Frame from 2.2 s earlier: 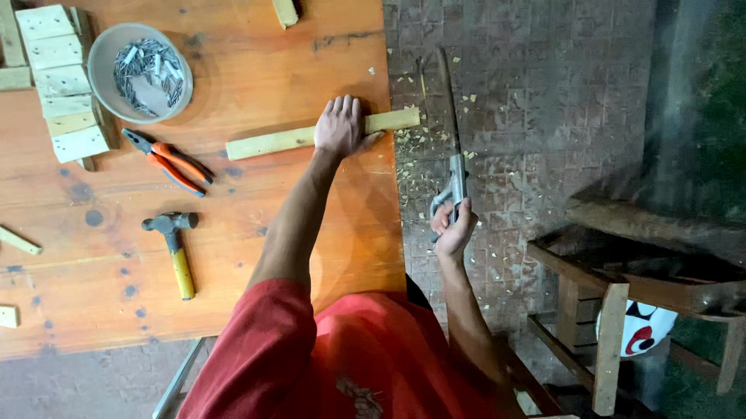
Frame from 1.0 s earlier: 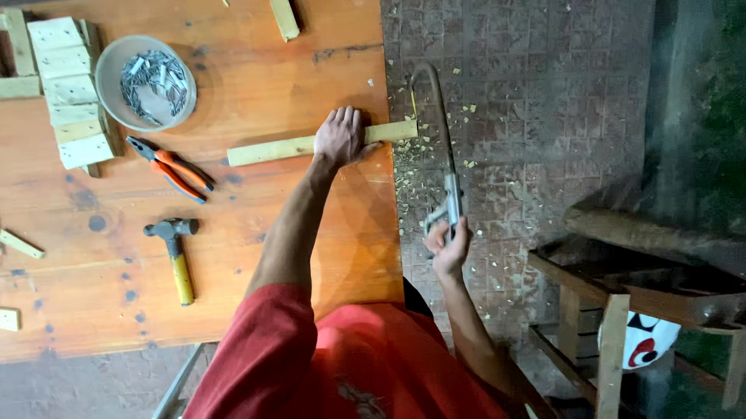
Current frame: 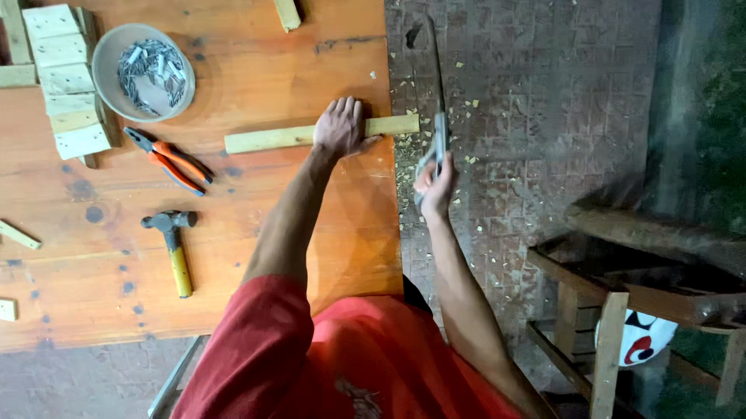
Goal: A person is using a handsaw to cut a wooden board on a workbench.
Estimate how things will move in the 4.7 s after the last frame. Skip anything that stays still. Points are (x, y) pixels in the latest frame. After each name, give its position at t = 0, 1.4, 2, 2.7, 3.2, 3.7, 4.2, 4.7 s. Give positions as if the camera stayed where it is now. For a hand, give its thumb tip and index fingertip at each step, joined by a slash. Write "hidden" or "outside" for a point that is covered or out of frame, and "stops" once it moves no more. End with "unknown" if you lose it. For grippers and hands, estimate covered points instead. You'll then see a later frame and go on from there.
metal hacksaw: (441, 114) (441, 150) (439, 121) (456, 169) (426, 91) (443, 129) (419, 87) (428, 103)
right hand: (455, 148)/(431, 181) (453, 208)/(436, 236) (441, 158)/(432, 183) (480, 222)/(459, 263) (438, 103)/(420, 141) (460, 141)/(441, 188) (430, 62)/(423, 100) (420, 117)/(420, 142)

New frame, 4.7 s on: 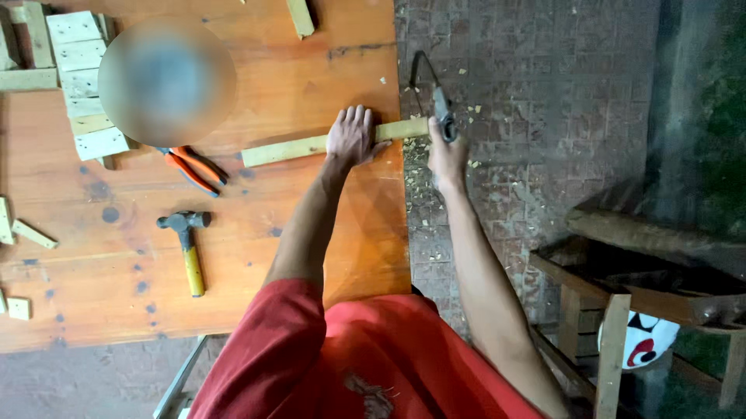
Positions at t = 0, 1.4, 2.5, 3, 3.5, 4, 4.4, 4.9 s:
metal hacksaw: (441, 107) (467, 161) (459, 166) (439, 118) (455, 146) (466, 184) (462, 190) (452, 134)
left hand: (385, 148)/(365, 122) (385, 153)/(366, 127) (385, 151)/(365, 126) (385, 149)/(365, 120) (384, 144)/(364, 121) (387, 146)/(372, 128) (386, 142)/(370, 135) (383, 145)/(370, 138)
right hand: (433, 121)/(432, 145) (453, 187)/(461, 220) (442, 209)/(450, 238) (428, 150)/(432, 184) (469, 194)/(444, 227) (486, 237)/(461, 268) (481, 238)/(456, 269) (462, 169)/(439, 196)

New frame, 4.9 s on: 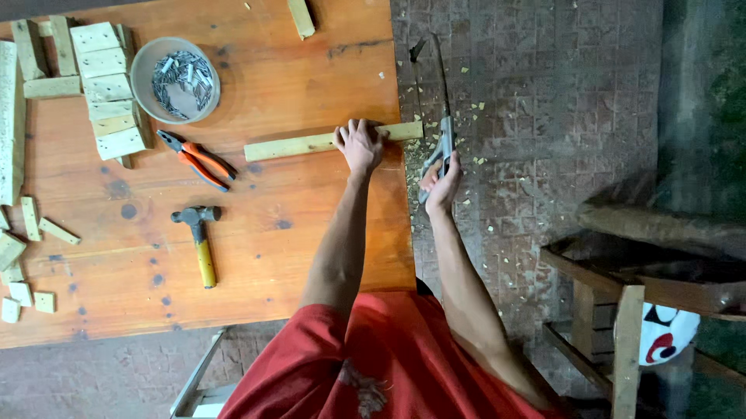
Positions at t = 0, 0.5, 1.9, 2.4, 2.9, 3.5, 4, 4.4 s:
metal hacksaw: (446, 119) (439, 108) (440, 112) (439, 105) (438, 111) (443, 144) (447, 185) (439, 128)
right hand: (458, 152)/(437, 180) (450, 140)/(431, 169) (454, 140)/(433, 173) (449, 133)/(429, 163) (454, 149)/(432, 179) (454, 190)/(438, 212) (462, 248)/(447, 278) (448, 185)/(433, 205)

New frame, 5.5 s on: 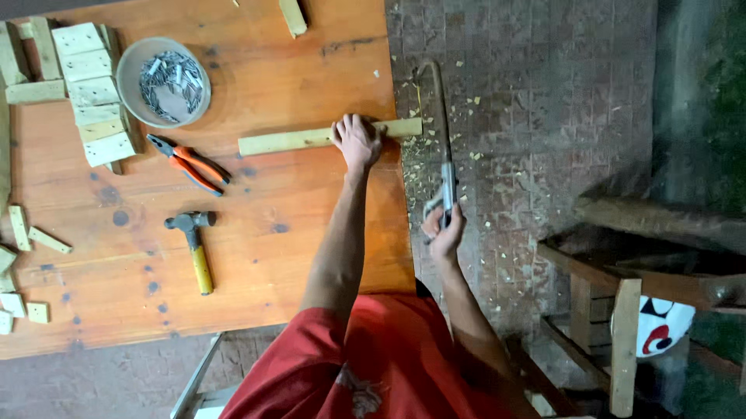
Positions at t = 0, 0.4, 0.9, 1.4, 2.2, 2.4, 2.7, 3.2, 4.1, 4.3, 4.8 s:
metal hacksaw: (446, 154) (441, 140) (438, 115) (435, 106) (435, 163) (440, 141) (439, 114) (433, 112) (460, 148) (466, 152) (462, 169)
left hand: (380, 133)/(364, 126) (375, 133)/(358, 125) (378, 128)/(360, 125) (377, 129)/(360, 124) (373, 126)/(355, 116) (377, 128)/(359, 120) (375, 128)/(359, 121) (370, 121)/(352, 115) (375, 124)/(356, 119) (379, 129)/(358, 120) (366, 140)/(363, 124)
right hand: (461, 201)/(441, 228) (460, 183)/(436, 216) (453, 142)/(432, 174) (448, 135)/(430, 167) (445, 210)/(426, 247) (457, 182)/(435, 212) (455, 141)/(432, 174) (446, 140)/(429, 167) (472, 176)/(453, 207) (481, 186)/(460, 218) (480, 205)/(459, 238)

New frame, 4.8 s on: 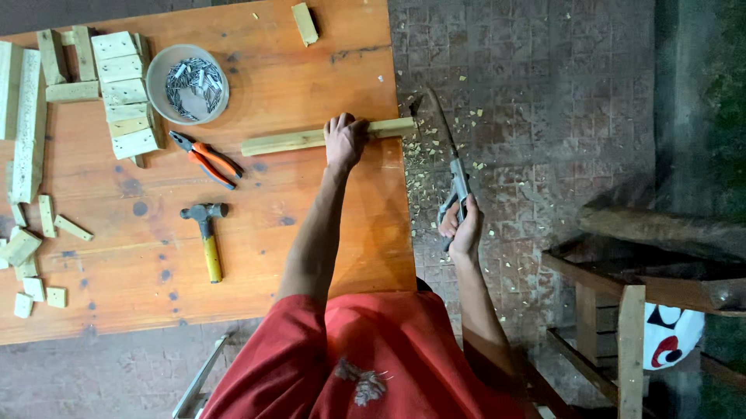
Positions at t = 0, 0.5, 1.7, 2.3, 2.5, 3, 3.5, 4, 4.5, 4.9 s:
metal hacksaw: (456, 161) (455, 157) (454, 141) (445, 141) (443, 141) (437, 149) (428, 146) (421, 118) (420, 101) (410, 82)
left hand: (368, 139)/(366, 125) (369, 131)/(365, 125) (375, 129)/(366, 128) (364, 139)/(349, 135) (365, 136)/(348, 132) (365, 134)/(353, 130) (369, 136)/(357, 125) stops
right hand: (473, 194)/(454, 225) (473, 194)/(452, 224) (471, 187)/(450, 216) (462, 184)/(444, 215) (460, 184)/(441, 214) (451, 190)/(433, 221) (439, 186)/(423, 218) (432, 152)/(417, 186) (431, 106)/(418, 147) (418, 83)/(410, 118)

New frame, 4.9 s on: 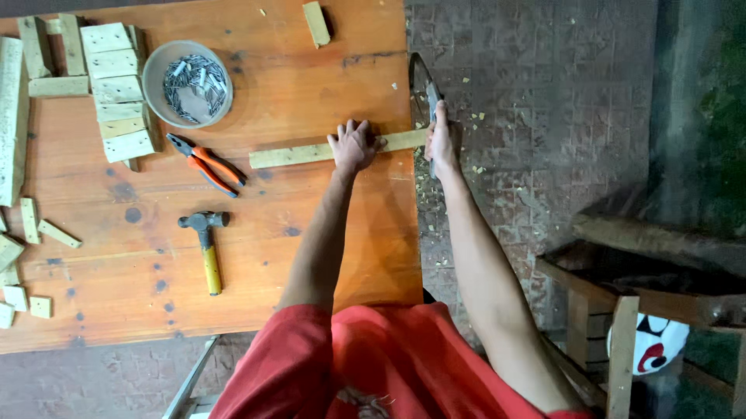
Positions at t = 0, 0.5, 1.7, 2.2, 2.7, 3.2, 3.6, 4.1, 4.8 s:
metal hacksaw: (432, 99) (448, 139) (440, 112) (440, 118) (457, 155) (456, 155) (452, 162) (448, 144) (440, 130)
long narrow wooden board: (339, 149) (338, 151) (339, 157) (340, 156) (341, 156) (342, 157) (341, 170) stops
left hand: (380, 143)/(368, 135) (378, 145)/(365, 136) (371, 127)/(366, 136) (372, 128)/(367, 136) (372, 130)/(368, 135) (377, 136)/(364, 128) (379, 150)/(370, 144) (379, 137)/(369, 144) (379, 140)/(375, 148)
right hand: (441, 100)/(430, 136) (434, 158)/(437, 178) (428, 137)/(429, 150) (427, 156)/(428, 166) (441, 196)/(441, 218) (442, 195)/(443, 220) (440, 202)/(443, 228) (437, 174)/(437, 192) (428, 159)/(429, 172)

